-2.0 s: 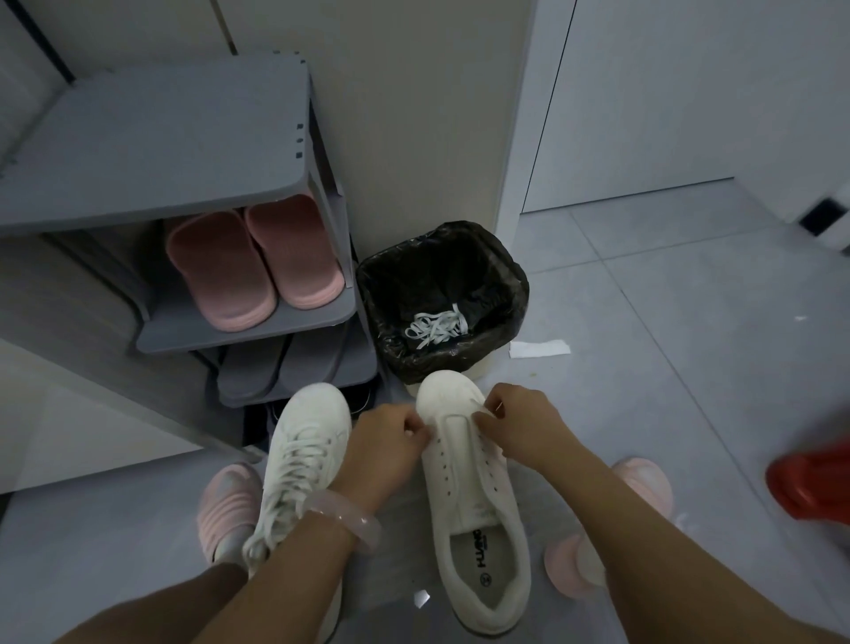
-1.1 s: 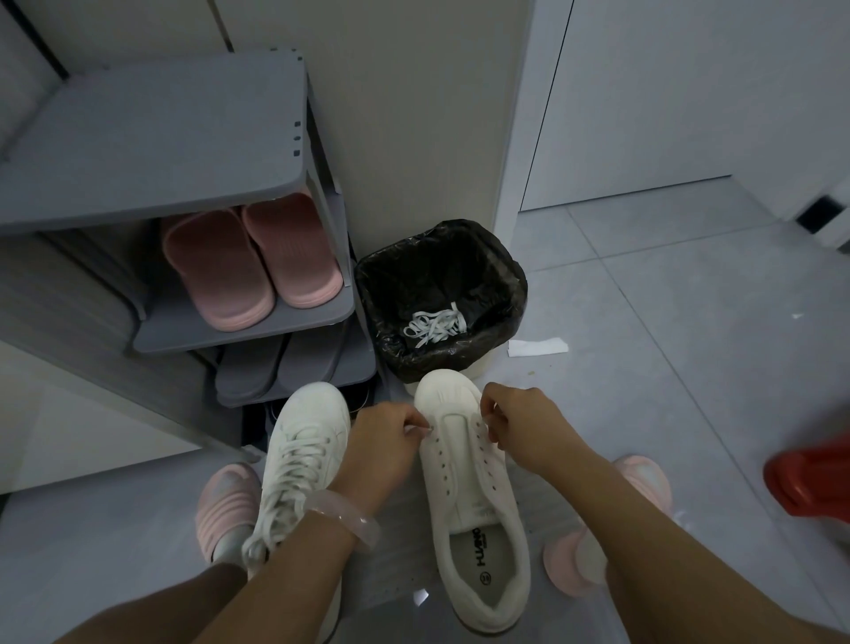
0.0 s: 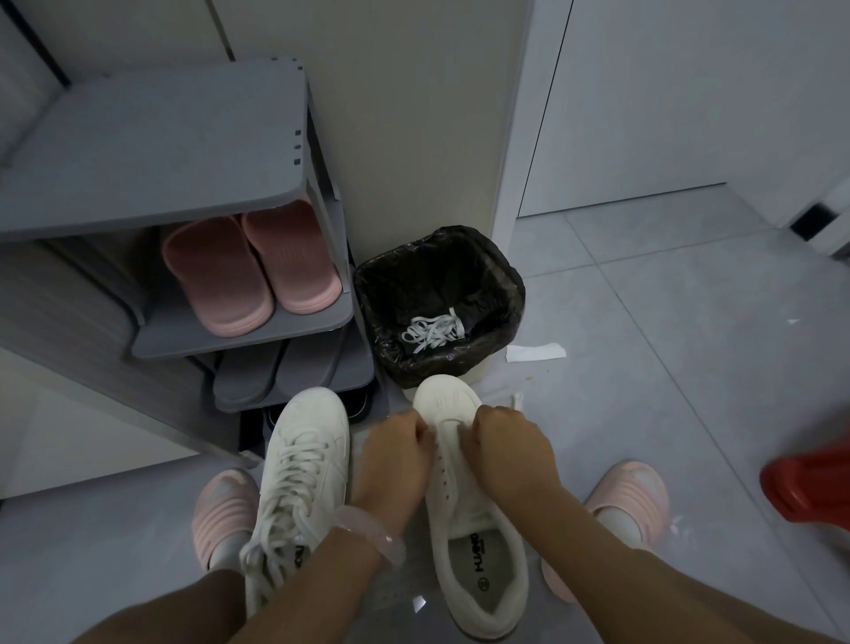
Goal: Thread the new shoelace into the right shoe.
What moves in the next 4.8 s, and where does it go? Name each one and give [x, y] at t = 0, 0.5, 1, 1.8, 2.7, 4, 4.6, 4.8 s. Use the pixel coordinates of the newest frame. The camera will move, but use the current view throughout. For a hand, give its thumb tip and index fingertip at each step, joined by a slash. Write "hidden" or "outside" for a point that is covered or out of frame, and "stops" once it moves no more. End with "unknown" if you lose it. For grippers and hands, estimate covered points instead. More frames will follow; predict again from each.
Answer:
white sneaker with empty eyelets: [469, 505] [469, 505] [462, 510] [452, 540] [446, 542] [453, 534] stops
new white shoelace: [513, 404] [485, 419] [512, 411] [508, 420] [487, 431] [450, 428] [434, 429] [434, 429]
left hand: [432, 419]/[430, 435] [427, 439]/[432, 408] [429, 436]/[448, 421] [427, 460]/[422, 451] [410, 469]/[398, 448] [457, 432]/[467, 453] [441, 423]/[445, 456] [441, 426]/[457, 452]
right hand: [460, 411]/[475, 419] [486, 433]/[472, 412] [464, 427]/[451, 407] [453, 527]/[452, 495] [431, 455]/[417, 440] [459, 399]/[434, 373] [440, 418]/[422, 428] [431, 423]/[414, 411]

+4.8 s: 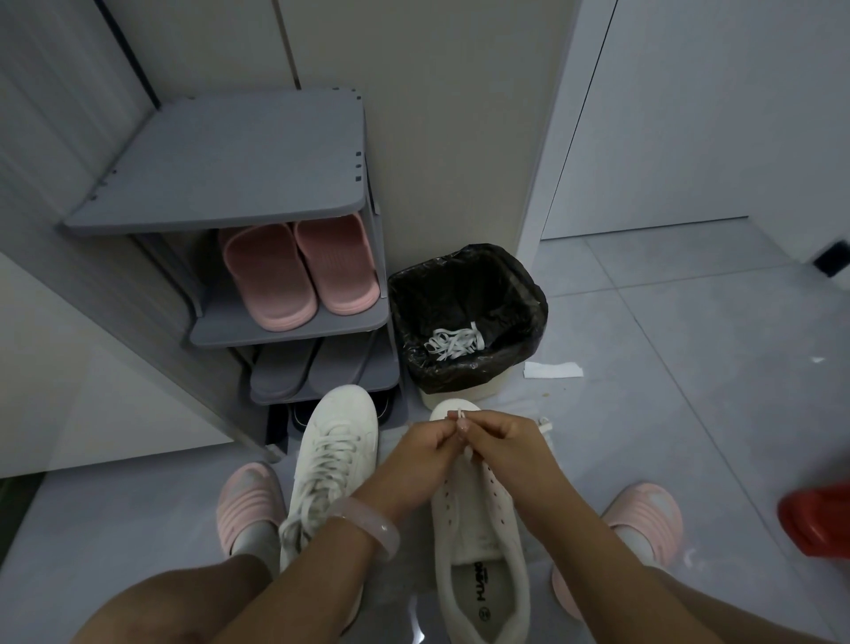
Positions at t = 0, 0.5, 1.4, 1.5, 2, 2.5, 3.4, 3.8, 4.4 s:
white sneaker with empty eyelets: [474, 524] [474, 524] [474, 524] [474, 524] [474, 524] [474, 528] [466, 502] [460, 515] [476, 533]
new white shoelace: [462, 425] [472, 434] [473, 445] [481, 438] [470, 438] [464, 427] [512, 452] [530, 386] [464, 455]
left hand: [468, 424]/[483, 448] [475, 442]/[460, 443] [485, 466]/[474, 470] [448, 433]/[452, 440] [463, 461]/[466, 459] [469, 500]/[475, 495] [512, 342]/[519, 344] [549, 283]/[560, 265] [480, 525]/[495, 489]
right hand: [459, 420]/[444, 407] [475, 406]/[457, 409] [472, 351]/[448, 361] [497, 366]/[470, 372] [465, 436]/[459, 457] [468, 396]/[461, 420] [452, 463]/[447, 463] [459, 465]/[452, 462] [464, 442]/[475, 472]

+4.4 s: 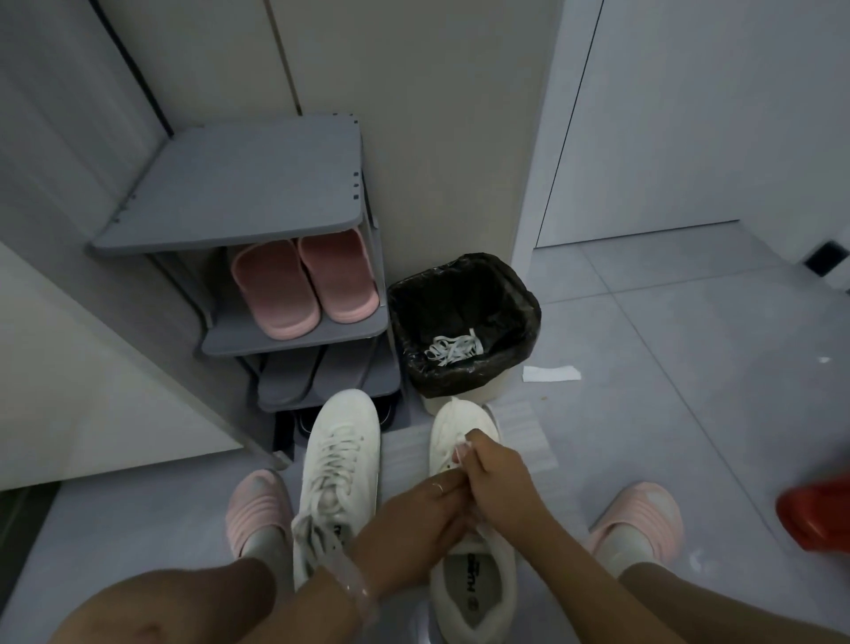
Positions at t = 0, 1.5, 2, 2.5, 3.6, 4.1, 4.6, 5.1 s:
new white shoelace: [461, 451] hidden hidden hidden [475, 473] [521, 457] [514, 434] [529, 425]

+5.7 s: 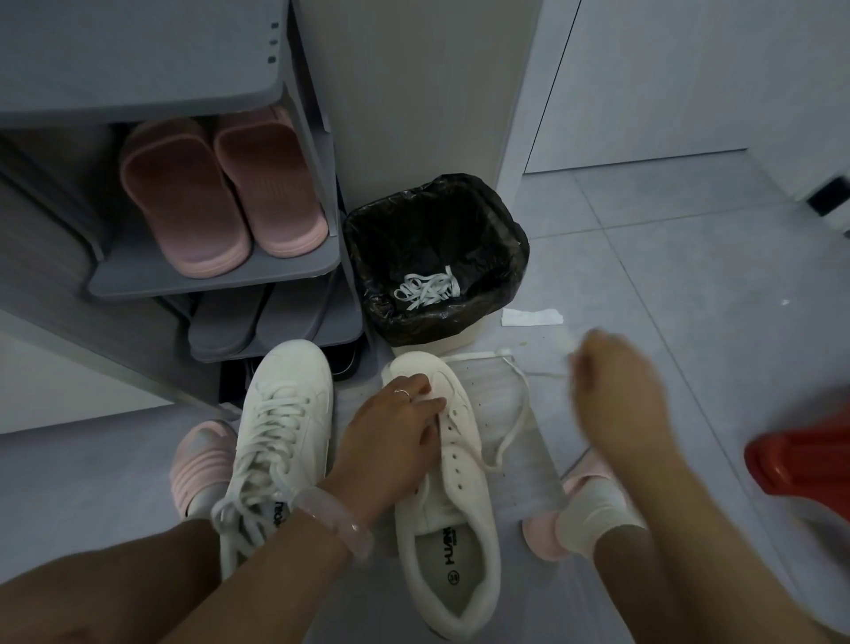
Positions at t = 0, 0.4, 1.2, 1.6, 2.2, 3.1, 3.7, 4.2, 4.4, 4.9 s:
new white shoelace: [513, 388] [461, 405] [425, 400] [440, 392] [442, 384] [439, 389] [434, 387] [439, 386] stops
left hand: [437, 404]/[452, 374] [439, 356]/[468, 358] [429, 371]/[443, 387] [439, 373]/[451, 383] [438, 364]/[451, 353] [435, 359]/[443, 348] [422, 355]/[430, 357] [428, 375]/[437, 374] [438, 378]/[446, 373] [442, 361]/[448, 372]
right hand: [576, 342]/[579, 355] [480, 370]/[462, 359] [447, 374]/[437, 375] [441, 364]/[418, 354] [453, 349]/[444, 339] [449, 357]/[445, 354] [439, 355]/[440, 349] [446, 368]/[445, 374] [452, 374]/[452, 385] [459, 364]/[464, 376]

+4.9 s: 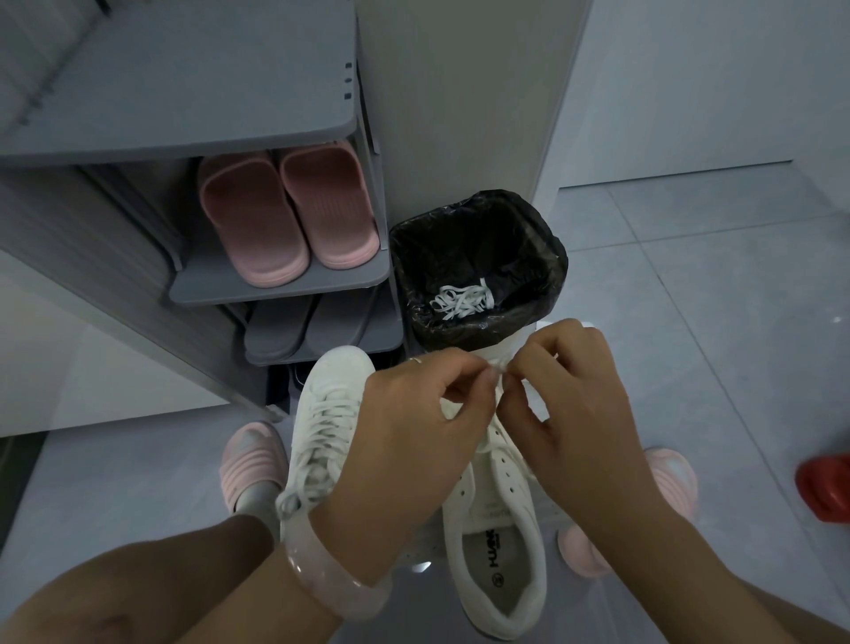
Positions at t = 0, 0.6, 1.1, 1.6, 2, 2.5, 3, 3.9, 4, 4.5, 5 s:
new white shoelace: [499, 386] [484, 386] [491, 396] [483, 381] [482, 383] [473, 393] [477, 394] [475, 387] [478, 388] [473, 388] [478, 420]
left hand: [503, 365]/[506, 376] [479, 383]/[489, 390] [486, 371]/[486, 380] [494, 375]/[502, 384] [486, 387]/[477, 413] [474, 398]/[467, 418] [480, 388]/[483, 405] [470, 385]/[473, 398] [477, 386]/[481, 395] [466, 396]/[467, 403] [474, 407]/[461, 418]
right hand: [514, 369]/[518, 380] [474, 391]/[489, 400] [498, 370]/[509, 390] [487, 373]/[500, 397] [481, 393]/[490, 410] [484, 395]/[483, 402] [483, 396]/[491, 416] [468, 397]/[480, 418] [469, 399]/[475, 415] [468, 405]/[481, 413] [485, 392]/[488, 406]

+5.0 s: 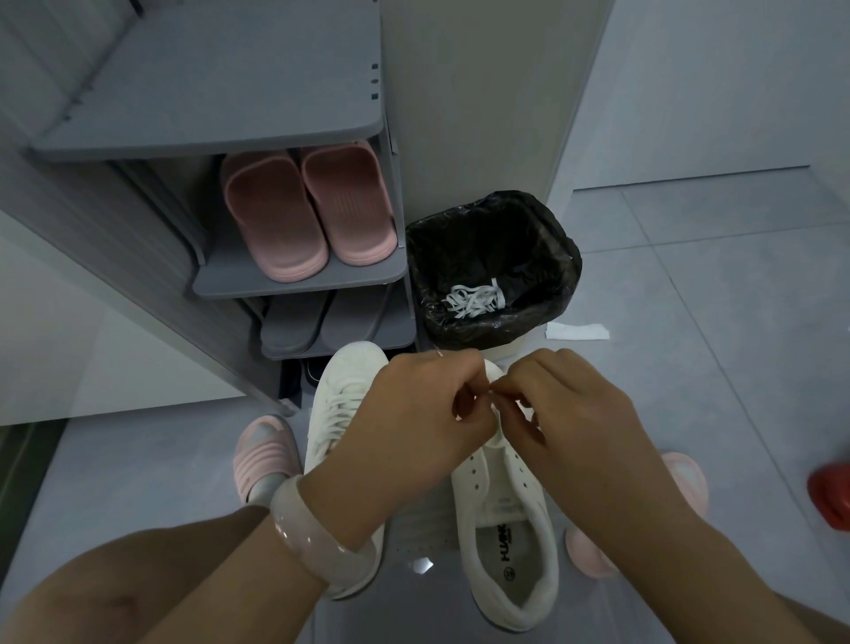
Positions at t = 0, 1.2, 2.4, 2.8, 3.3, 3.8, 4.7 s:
new white shoelace: [497, 413] [499, 420] [501, 407] [502, 417] [507, 388] [506, 385] [513, 390]
left hand: [493, 400]/[480, 411] [488, 393]/[480, 406] [494, 379]/[500, 385] [502, 404]/[502, 410] [404, 352]/[400, 366] [421, 355]/[397, 295] [484, 375]/[497, 363]
right hand: [504, 386]/[506, 400] [499, 386]/[503, 401] [491, 382]/[492, 401] [494, 397]/[498, 411] [524, 379]/[532, 395] [530, 372]/[523, 382] [562, 343]/[559, 349]

